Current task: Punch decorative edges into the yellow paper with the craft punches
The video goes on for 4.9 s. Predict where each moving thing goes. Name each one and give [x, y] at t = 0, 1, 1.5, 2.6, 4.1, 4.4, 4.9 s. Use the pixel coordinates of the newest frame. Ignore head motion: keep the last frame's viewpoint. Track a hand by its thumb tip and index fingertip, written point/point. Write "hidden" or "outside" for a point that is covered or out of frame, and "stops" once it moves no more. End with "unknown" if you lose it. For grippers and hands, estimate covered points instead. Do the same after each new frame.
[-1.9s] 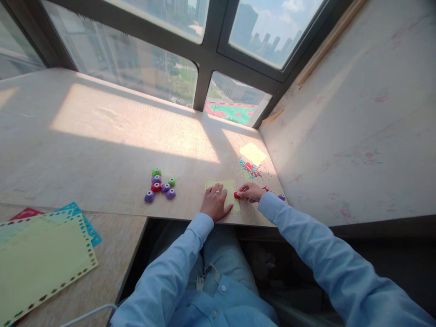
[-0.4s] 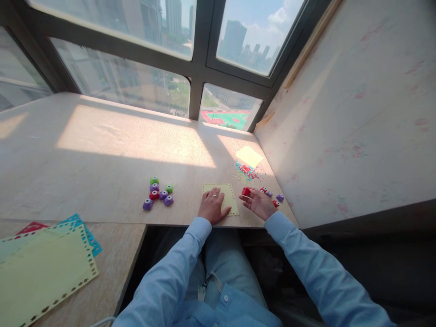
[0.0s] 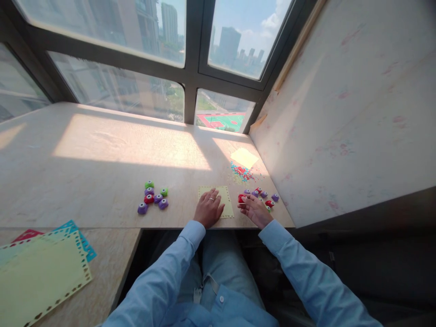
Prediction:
red craft punch: [242, 198] [191, 204] stops
left hand: [223, 205]/[222, 199] [191, 205]/[193, 200] [198, 206]/[194, 197] [199, 207]/[194, 198] [190, 205]/[194, 200] stops
right hand: [242, 198]/[243, 197] [232, 208]/[234, 204] [237, 207]/[238, 203] [225, 196]/[223, 197] stops

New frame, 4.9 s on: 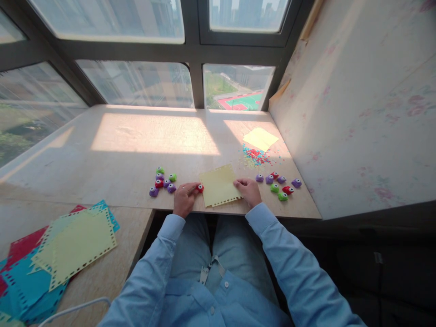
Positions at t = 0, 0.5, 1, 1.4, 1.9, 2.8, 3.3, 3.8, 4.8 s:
right hand: [234, 182]/[232, 183] [233, 180]/[234, 176] [218, 192]/[215, 184] stops

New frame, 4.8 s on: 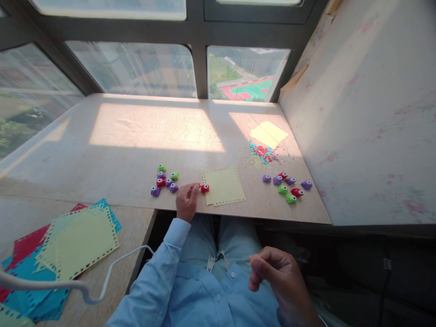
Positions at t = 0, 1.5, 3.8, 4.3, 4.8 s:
left hand: [196, 186]/[199, 186] [209, 181]/[199, 187] unknown
right hand: [250, 259]/[252, 269] [255, 192]/[252, 189] [254, 194]/[251, 191] [254, 194]/[251, 191] [240, 206]/[235, 199]

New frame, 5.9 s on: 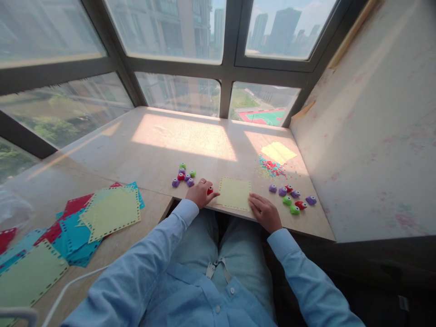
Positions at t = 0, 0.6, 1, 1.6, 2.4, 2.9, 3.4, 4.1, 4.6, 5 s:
red craft punch: [210, 191] [175, 166] [172, 172] stops
left hand: [217, 191]/[212, 186] [178, 170]/[177, 165] [173, 174]/[174, 168] [215, 193]/[218, 184] [220, 188]/[219, 181] [224, 188]/[219, 180] [227, 192]/[223, 183] [228, 194]/[225, 184] stops
right hand: [252, 204]/[246, 200] [252, 203]/[247, 200] [252, 203]/[247, 199] [252, 202]/[247, 198] [252, 202]/[247, 199] [241, 197]/[239, 195] [228, 196]/[228, 197] [231, 196]/[230, 201] stops

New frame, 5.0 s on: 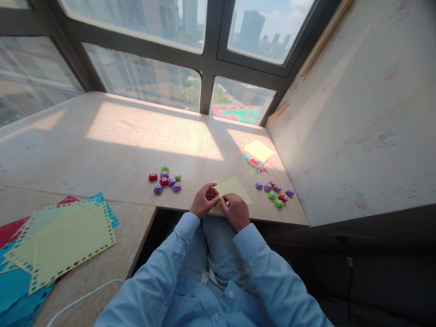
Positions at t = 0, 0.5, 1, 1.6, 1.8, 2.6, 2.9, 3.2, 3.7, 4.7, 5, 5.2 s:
red craft punch: [283, 198] [283, 198] [283, 198] [283, 198] [283, 198] [283, 198] [283, 198] [283, 198] [283, 198] [284, 197] [275, 190] [255, 195]
left hand: [221, 198]/[217, 185] [219, 198]/[216, 185] [219, 198]/[216, 185] [214, 190]/[209, 183] [216, 190]/[210, 182] [225, 201]/[220, 189] [216, 199]/[218, 189] [219, 192]/[220, 182] [230, 200]/[227, 187] stops
right hand: [223, 198]/[221, 203] [222, 198]/[221, 204] [221, 199]/[221, 205] [221, 196]/[218, 200] [224, 192]/[221, 192] [256, 172]/[253, 171] [269, 165]/[269, 171] [280, 178]/[278, 181] [281, 190]/[279, 187] [283, 198]/[281, 194] [276, 189]/[271, 190] [255, 193]/[254, 197]

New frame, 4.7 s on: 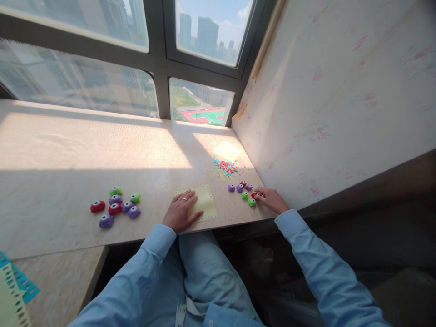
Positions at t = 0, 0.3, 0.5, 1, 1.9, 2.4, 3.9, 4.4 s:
red craft punch: [256, 195] [246, 191] [228, 201] [222, 197] [217, 200] stops
right hand: [256, 196]/[253, 193] [247, 190]/[242, 191] [228, 198]/[228, 203] [225, 202]/[215, 194] [219, 203]/[213, 198] stops

